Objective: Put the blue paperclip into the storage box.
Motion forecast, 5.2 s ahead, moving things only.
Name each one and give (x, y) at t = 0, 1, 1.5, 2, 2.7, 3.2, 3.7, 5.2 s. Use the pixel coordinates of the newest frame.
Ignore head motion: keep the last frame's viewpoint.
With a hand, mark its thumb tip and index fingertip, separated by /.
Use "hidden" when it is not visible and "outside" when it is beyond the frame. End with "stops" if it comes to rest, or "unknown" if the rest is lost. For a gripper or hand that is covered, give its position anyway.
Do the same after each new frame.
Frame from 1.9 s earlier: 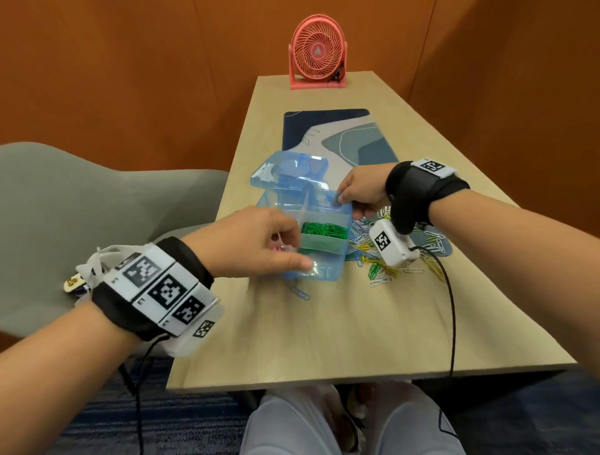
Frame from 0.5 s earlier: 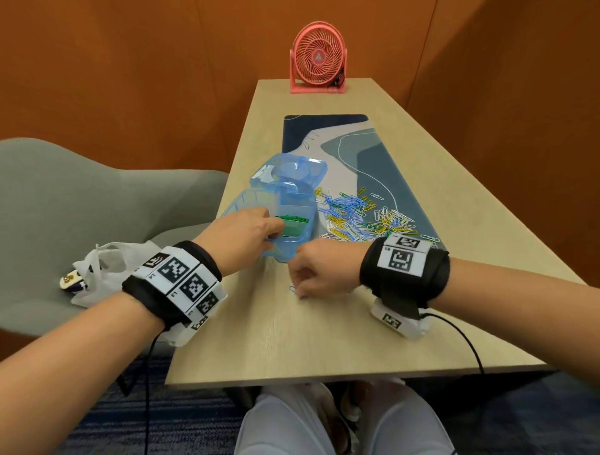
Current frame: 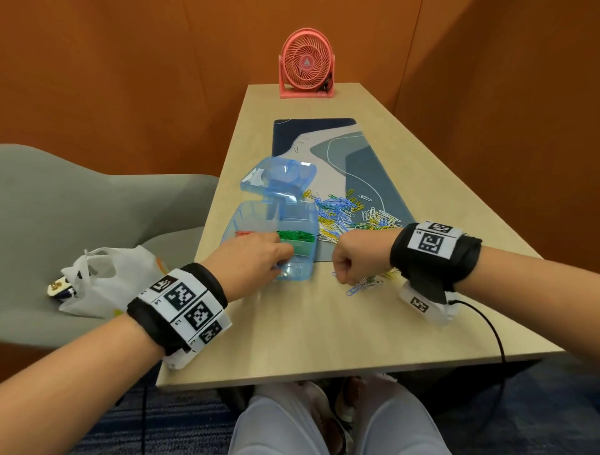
single blue paperclip: (335, 274) (343, 254) (339, 290) hidden hidden hidden hidden hidden
left hand: (282, 258)/(281, 263) (329, 246)/(341, 253) (333, 273)/(345, 265) (344, 272)/(348, 261) (332, 264)/(347, 255) (330, 262)/(345, 254) (332, 262)/(343, 252) (336, 255)/(346, 251)
right hand: (350, 274)/(341, 280) (349, 254)/(344, 252) (356, 263)/(358, 267) (357, 267)/(362, 268) (364, 241)/(359, 248) (357, 246)/(360, 253) (363, 243)/(364, 246) (384, 260)/(387, 258)

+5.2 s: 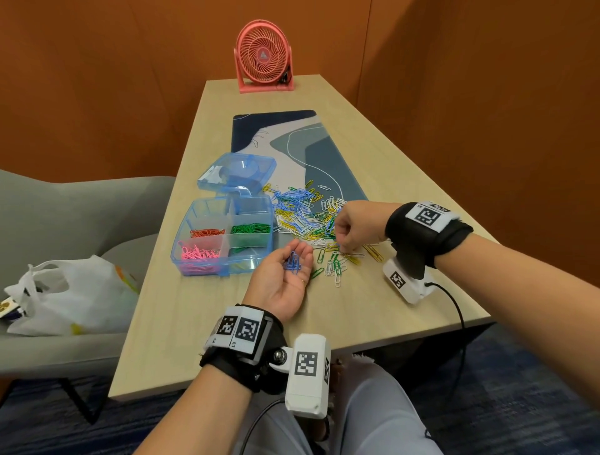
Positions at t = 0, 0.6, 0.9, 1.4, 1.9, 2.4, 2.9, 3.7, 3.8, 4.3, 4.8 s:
bunch of blue paperclips: (292, 263) (298, 263) (298, 263) (298, 263) (298, 262) (299, 261) (301, 262) (300, 261) (300, 262) (301, 262) (300, 252)
right hand: (341, 247)/(344, 244) (348, 222)/(350, 227) (347, 240)/(351, 236) (334, 224)/(325, 226) (319, 227)/(311, 222) (339, 216)/(337, 215) (346, 213)/(344, 218) (347, 221)/(349, 222) (346, 220)/(347, 224) (345, 224)/(346, 227) (311, 210)/(307, 215)

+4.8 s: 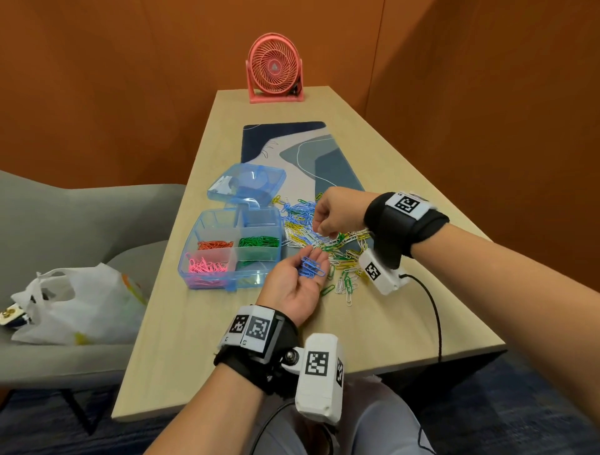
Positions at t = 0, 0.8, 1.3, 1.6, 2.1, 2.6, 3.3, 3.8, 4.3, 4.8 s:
bunch of blue paperclips: (310, 268) (305, 253) (305, 240) (304, 240) (303, 241) (303, 240) (302, 246) stops
left hand: (305, 256)/(317, 246) (303, 239)/(315, 233) (301, 226)/(310, 219) (301, 226)/(309, 219) (301, 226)/(309, 219) (301, 225)/(309, 219) (296, 233)/(314, 226) (300, 234)/(311, 226) (292, 231)/(311, 224) (298, 232)/(311, 227)
right hand: (322, 225)/(318, 230) (313, 208)/(312, 210) (311, 199)/(309, 204) (303, 209)/(304, 207) (304, 208)/(307, 206) (307, 206)/(306, 204) (327, 200)/(321, 206) (327, 219)/(326, 218) (305, 218)/(298, 218) (303, 222)/(314, 218)

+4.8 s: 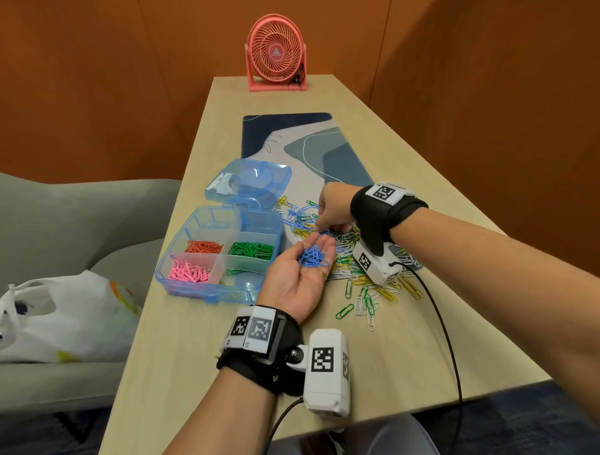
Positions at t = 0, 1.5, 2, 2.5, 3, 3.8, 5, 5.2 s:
left hand: (310, 240)/(326, 236) (302, 246)/(316, 238) (297, 246)/(315, 236) (295, 244)/(314, 236) (295, 244)/(313, 236) (295, 244)/(313, 236) (296, 241)/(317, 234) (298, 242)/(318, 234)
right hand: (314, 228)/(326, 223) (338, 242)/(341, 237) (324, 227)/(321, 229) (350, 239)/(343, 237) (343, 250)/(338, 242) (347, 247)/(348, 248) (322, 236)/(319, 234) (329, 222)/(324, 223)

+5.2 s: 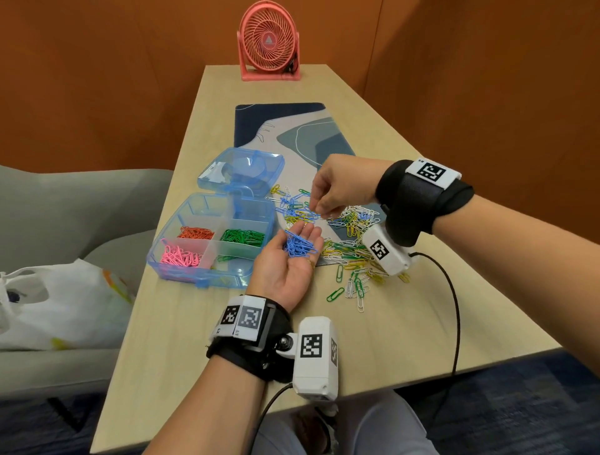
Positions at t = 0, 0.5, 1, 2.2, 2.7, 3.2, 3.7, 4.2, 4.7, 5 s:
right hand: (321, 209)/(315, 210) (363, 220)/(363, 218) (355, 203)/(353, 207) (313, 198)/(319, 195) (316, 200)/(319, 190) (319, 196)/(319, 193) (317, 188)/(318, 191) (322, 192)/(315, 194) (326, 207)/(334, 202) (319, 197)/(320, 196)

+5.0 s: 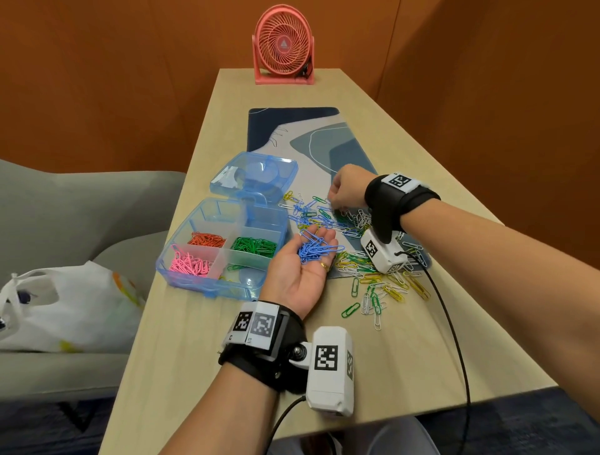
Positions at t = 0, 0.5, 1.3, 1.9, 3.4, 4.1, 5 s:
right hand: (334, 205)/(335, 205) (330, 213)/(331, 210) (343, 220)/(344, 221) (333, 216)/(328, 218) (326, 220)/(324, 221) (329, 225)/(327, 220) (361, 223)/(358, 220)

